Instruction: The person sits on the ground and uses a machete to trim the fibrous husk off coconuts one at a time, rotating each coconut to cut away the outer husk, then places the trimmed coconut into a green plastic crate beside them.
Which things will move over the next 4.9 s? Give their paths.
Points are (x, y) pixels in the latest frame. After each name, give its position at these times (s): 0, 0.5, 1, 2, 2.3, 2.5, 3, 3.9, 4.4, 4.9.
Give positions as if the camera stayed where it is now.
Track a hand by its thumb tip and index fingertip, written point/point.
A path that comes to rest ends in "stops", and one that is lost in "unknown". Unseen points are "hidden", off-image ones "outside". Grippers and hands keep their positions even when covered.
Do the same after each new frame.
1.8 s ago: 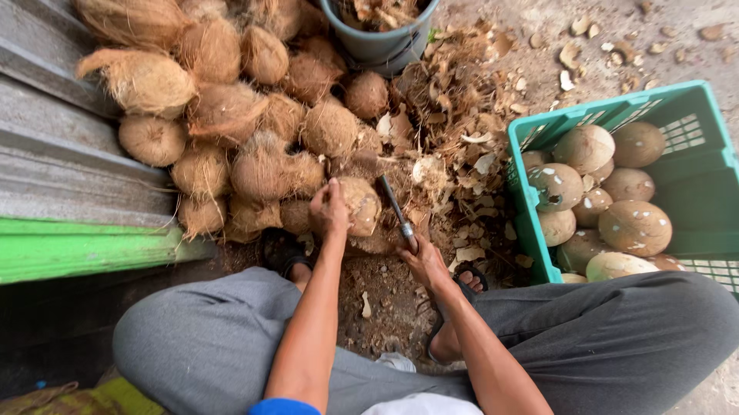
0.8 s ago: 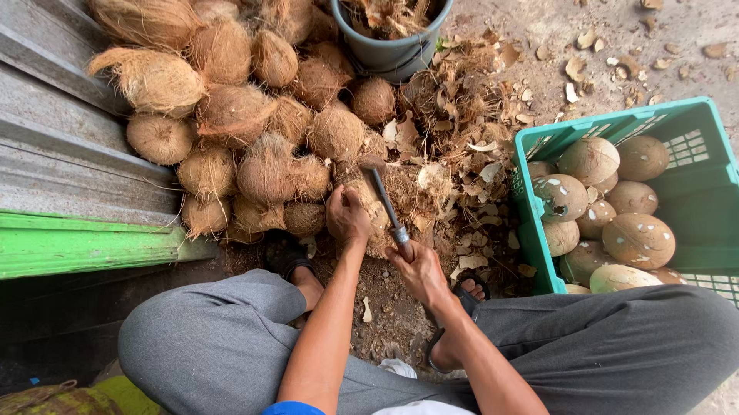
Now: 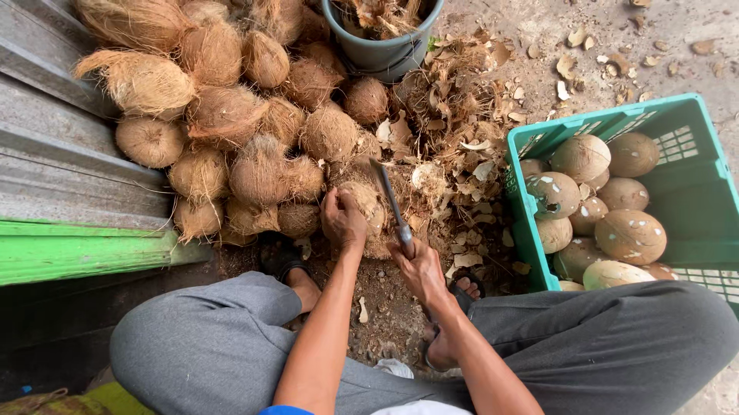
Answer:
machete: (400, 221) (396, 219) (396, 222) (427, 195) (397, 222) (428, 199) (407, 222) (402, 220) (456, 198) (421, 201)
left hand: (342, 189)/(333, 185) (355, 186)/(343, 184) (357, 190)/(343, 185) (351, 185)/(335, 190) (342, 179)/(338, 189) (343, 184)/(339, 193) (345, 185)/(343, 194) (318, 178)/(327, 200) (357, 184)/(343, 186) (352, 184)/(346, 186)
right hand: (393, 244)/(403, 260) (397, 250)/(398, 257) (382, 247)/(389, 250) (412, 231)/(423, 241) (391, 249)/(402, 263) (407, 237)/(413, 252) (397, 242)/(394, 241) (401, 252)/(403, 259) (438, 221)/(445, 237) (406, 241)/(405, 250)

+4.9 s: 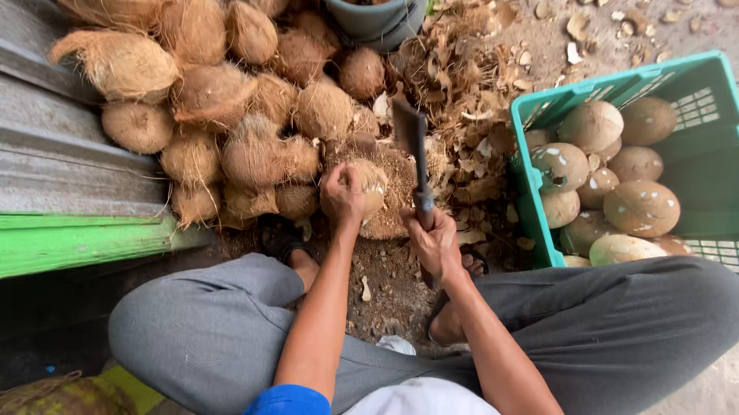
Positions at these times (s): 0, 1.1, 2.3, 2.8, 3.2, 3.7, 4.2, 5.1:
machete: (421, 180) (396, 199) (394, 201) (415, 196) (396, 203) (396, 202) (390, 206) (418, 193)
partly shelled coconut with white spots: (360, 189) (346, 196) (352, 194) (354, 193) (346, 193) (351, 192) stops
left hand: (351, 165)/(345, 167) (345, 172)/(326, 168) (351, 168)/(346, 171) (351, 174)/(339, 169) (342, 174)/(320, 172) (342, 159)/(338, 166) (339, 170)/(333, 172) (345, 180)/(332, 176)
right hand: (407, 222)/(406, 231) (395, 227)/(413, 239) (390, 233)/(391, 243) (398, 219)/(395, 230) (389, 234)/(397, 245) (390, 231)/(398, 242) (385, 233)/(397, 245) (394, 220)/(401, 239)

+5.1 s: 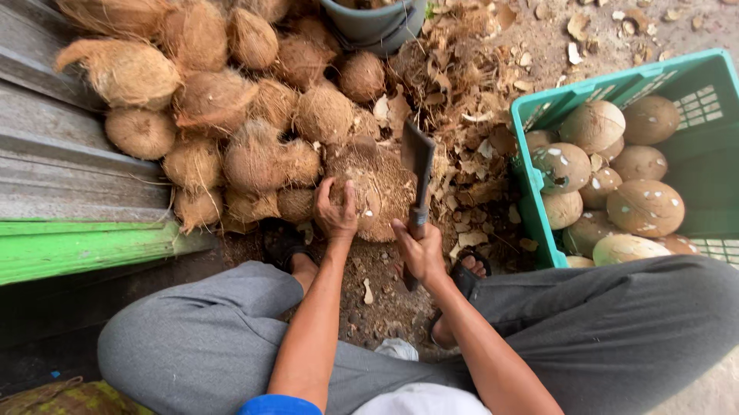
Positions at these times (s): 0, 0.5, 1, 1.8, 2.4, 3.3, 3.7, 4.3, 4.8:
machete: (420, 198) (408, 209) (396, 213) (407, 205) (425, 193) (410, 202) (387, 216) (412, 201) (425, 197)
left hand: (347, 186)/(334, 182) (345, 182)/(331, 180) (351, 184)/(330, 183) (352, 175)/(337, 172) (352, 178)/(338, 176) (352, 181)/(339, 176) (343, 183)/(324, 183) (344, 171)/(342, 175) (352, 172)/(348, 177)
right hand: (397, 226)/(404, 244) (395, 231)/(401, 243) (390, 244)/(388, 248) (400, 243)/(401, 238) (404, 227)/(415, 246) (402, 233)/(416, 248) (383, 246)/(393, 258) (401, 232)/(414, 250) (406, 232)/(413, 246)

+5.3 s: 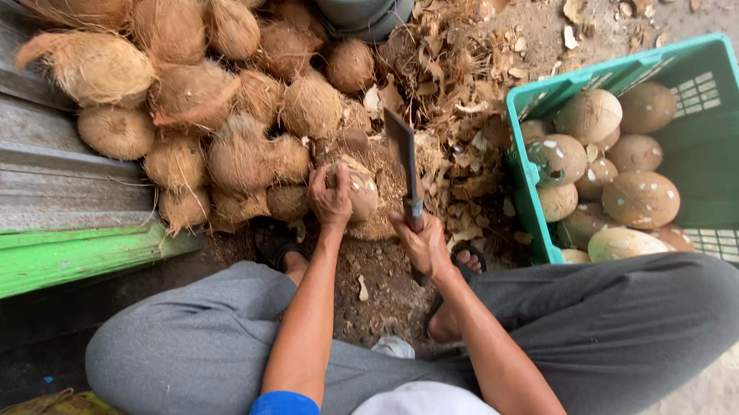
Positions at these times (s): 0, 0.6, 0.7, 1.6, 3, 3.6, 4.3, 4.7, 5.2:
machete: (412, 194) (375, 210) (389, 204) (385, 211) (399, 193) (389, 199) stops
left hand: (346, 167)/(345, 155) (322, 166)/(324, 174) (333, 166)/(329, 169) (315, 165)/(323, 174) (329, 162)/(336, 172) (331, 163)/(333, 170) (339, 173)/(330, 178) (328, 163)/(329, 167) (336, 159)/(337, 166)
right hand: (395, 214)/(406, 233) (377, 236)/(378, 240) (382, 235)/(386, 246) (385, 239)/(390, 248) (391, 224)/(392, 230) (385, 224)/(393, 239) (386, 231)/(400, 243) (378, 225)/(393, 238) (388, 225)/(397, 237)

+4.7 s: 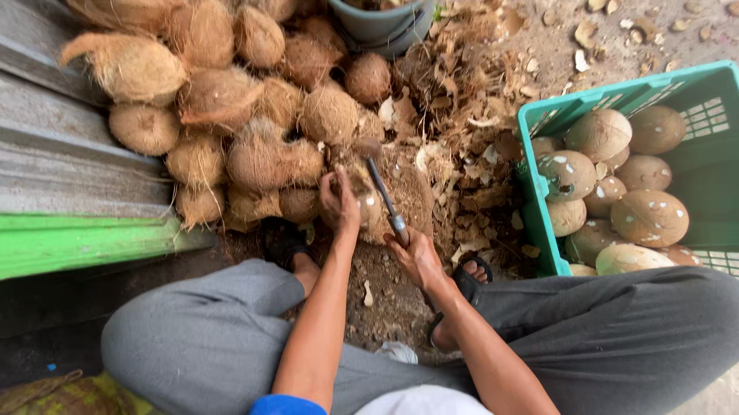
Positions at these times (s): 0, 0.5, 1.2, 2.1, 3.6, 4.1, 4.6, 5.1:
machete: (391, 212) (397, 211) (406, 209) (405, 207) (394, 214) (395, 207) (398, 212) (394, 213)

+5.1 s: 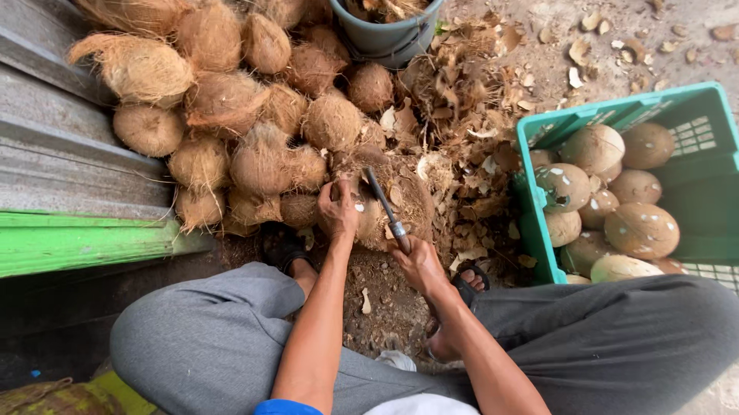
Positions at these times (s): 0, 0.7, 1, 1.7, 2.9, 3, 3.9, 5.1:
machete: (391, 218) (417, 203) (391, 224) (387, 223) (386, 222) (389, 224) (454, 187) (395, 213)
partly shelled coconut with white spots: (352, 207) (355, 209) (342, 206) (346, 211) (341, 204) (342, 207) (340, 205) (359, 194)
left hand: (344, 172)/(345, 184) (345, 182)/(337, 185) (323, 181)/(323, 187) (337, 191)/(323, 190) (336, 182)/(323, 188) (341, 184)/(327, 184) (336, 183)/(316, 185) (334, 182)/(349, 175)
right hand: (395, 248)/(399, 257) (404, 239)/(405, 245) (385, 251)/(397, 263) (389, 255)/(390, 261) (378, 253)/(395, 271) (384, 250)/(390, 253) (441, 213)/(444, 225) (402, 247)/(413, 224)

